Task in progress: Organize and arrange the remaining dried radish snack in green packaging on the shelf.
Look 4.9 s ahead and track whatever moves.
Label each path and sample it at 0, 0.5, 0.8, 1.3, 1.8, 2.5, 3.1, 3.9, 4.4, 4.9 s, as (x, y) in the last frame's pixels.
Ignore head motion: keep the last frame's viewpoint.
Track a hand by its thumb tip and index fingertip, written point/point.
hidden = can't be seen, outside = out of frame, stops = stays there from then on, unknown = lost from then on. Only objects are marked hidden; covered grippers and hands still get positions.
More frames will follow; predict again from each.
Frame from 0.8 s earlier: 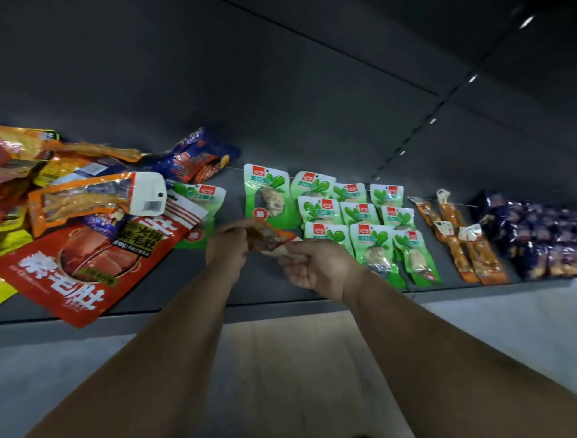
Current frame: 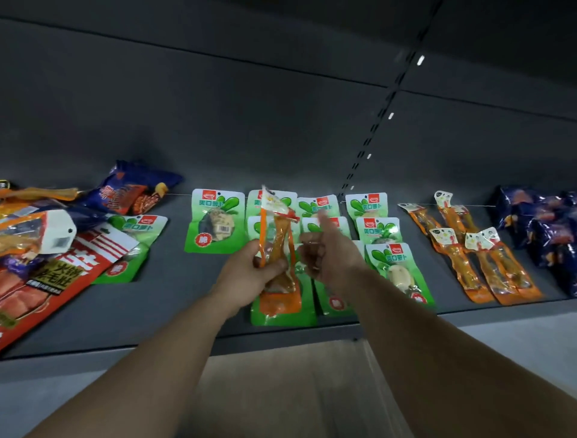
orange snack packet with white top: (279, 256) (409, 284) (446, 283) (455, 279) (442, 270) (441, 266) (443, 266) (442, 258) (438, 265) (436, 270)
left hand: (286, 260)/(281, 253) (403, 253)/(406, 256) (438, 245)/(435, 241) (451, 254)/(449, 255) (443, 271)/(442, 255) (459, 276)/(444, 272) (462, 277)/(448, 279) (470, 271)/(449, 254) (460, 286)/(441, 264) (420, 260)/(401, 244)
right hand: (315, 210)/(294, 241) (411, 279)/(408, 274) (454, 284)/(450, 281) (470, 289)/(464, 287) (458, 282)/(454, 268) (462, 279)/(452, 277) (470, 274)/(464, 272) (478, 265)/(472, 258) (460, 271)/(451, 258) (425, 243)/(422, 246)

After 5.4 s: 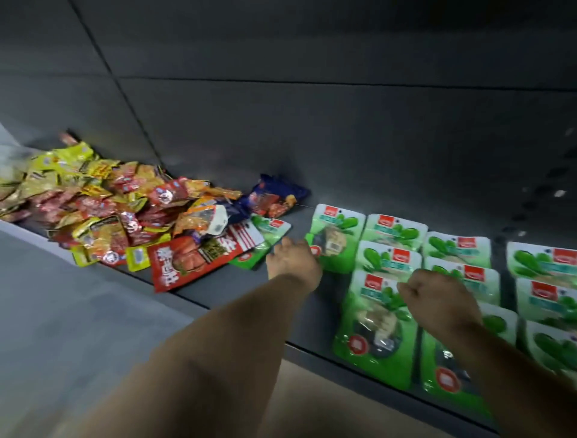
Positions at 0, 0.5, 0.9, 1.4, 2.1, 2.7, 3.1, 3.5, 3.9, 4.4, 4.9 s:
orange snack packet with white top: (200, 219) (179, 212) (181, 207) (342, 189) (460, 321) outside outside outside outside outside outside
left hand: (312, 253)/(300, 245) (212, 217)/(225, 232) (225, 213)/(229, 213) (320, 229)/(321, 234) (419, 264)/(447, 250) (558, 333)/(555, 340) outside outside outside outside outside
right hand: (400, 274)/(407, 282) (298, 262)/(308, 271) (315, 272)/(321, 279) (375, 266)/(380, 267) (471, 335)/(452, 329) (560, 362)/(561, 358) outside outside outside outside outside

